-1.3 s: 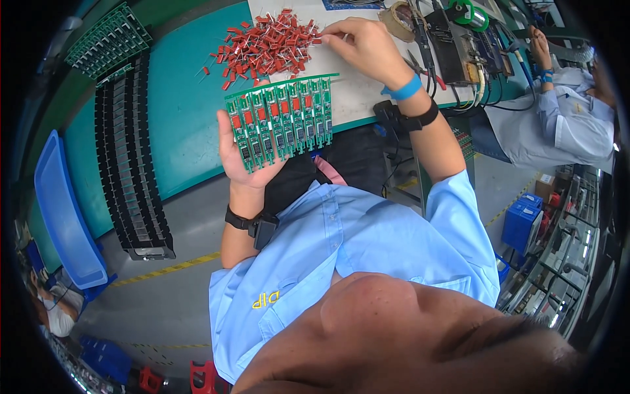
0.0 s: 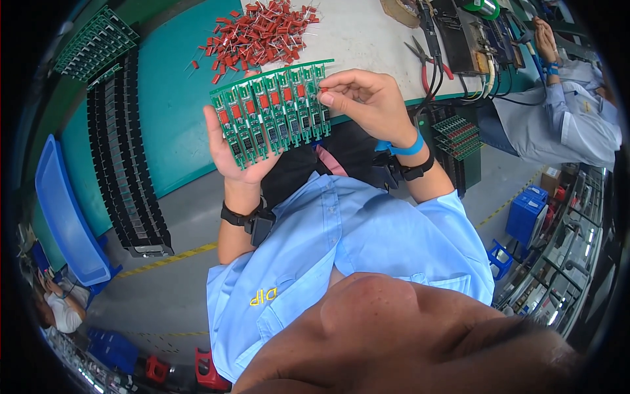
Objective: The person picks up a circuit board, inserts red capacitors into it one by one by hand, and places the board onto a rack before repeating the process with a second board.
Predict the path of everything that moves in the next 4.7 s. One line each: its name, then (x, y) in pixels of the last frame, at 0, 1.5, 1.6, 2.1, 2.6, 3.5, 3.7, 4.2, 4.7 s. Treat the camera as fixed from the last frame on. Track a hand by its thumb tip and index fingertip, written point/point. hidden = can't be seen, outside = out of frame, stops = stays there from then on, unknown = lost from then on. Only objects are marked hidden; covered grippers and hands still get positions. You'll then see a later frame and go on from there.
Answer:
red capacitor: (321, 95) (314, 92) (313, 92) (314, 91) (313, 91) (304, 90) (303, 90) (306, 90) (310, 90)
red capacitor: hidden hidden hidden hidden (315, 21) (337, 54) (337, 68) (338, 82) (327, 90)
right hand: (327, 101)/(321, 87) (324, 102)/(316, 88) (322, 101)/(316, 88) (320, 94)/(321, 79) (323, 27)/(327, 20) (347, 61)/(338, 56) (348, 68)/(339, 65) (348, 88)/(338, 77) (337, 95)/(327, 86)

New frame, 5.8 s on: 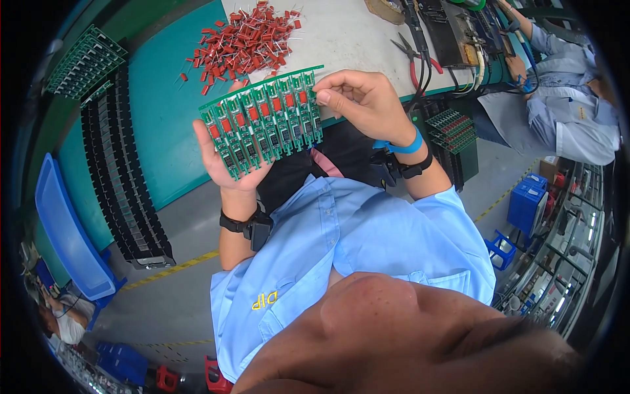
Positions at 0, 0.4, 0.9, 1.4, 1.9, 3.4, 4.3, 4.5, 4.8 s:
green circuit board panel: (264, 122) (265, 122) (263, 116) (264, 132) (192, 153) (125, 185) (127, 183) (121, 185) (120, 190)
red capacitor: (303, 97) (304, 98) (301, 91) (306, 112) (214, 127) (128, 172) (132, 169) (125, 171) (123, 175)
red capacitor: (314, 95) (314, 95) (312, 88) (317, 109) (225, 121) (133, 167) (138, 165) (131, 167) (128, 170)
right hand: (322, 98)/(315, 91) (320, 95)/(318, 84) (327, 112)/(321, 93) (307, 81)/(303, 84) (204, 90)/(208, 96) (126, 149)/(131, 145) (128, 150)/(131, 144) (122, 150)/(124, 144) (119, 154)/(118, 146)

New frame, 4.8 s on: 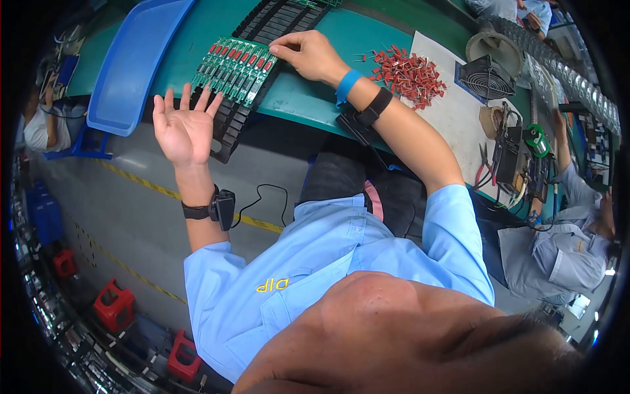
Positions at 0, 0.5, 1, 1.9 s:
left hand: (158, 95)/(177, 82) (163, 91)/(181, 83) (166, 91)/(184, 84) outside
right hand: (272, 48)/(271, 45) (276, 55)/(276, 50) (274, 57)/(274, 51) (417, 125)/(417, 116)

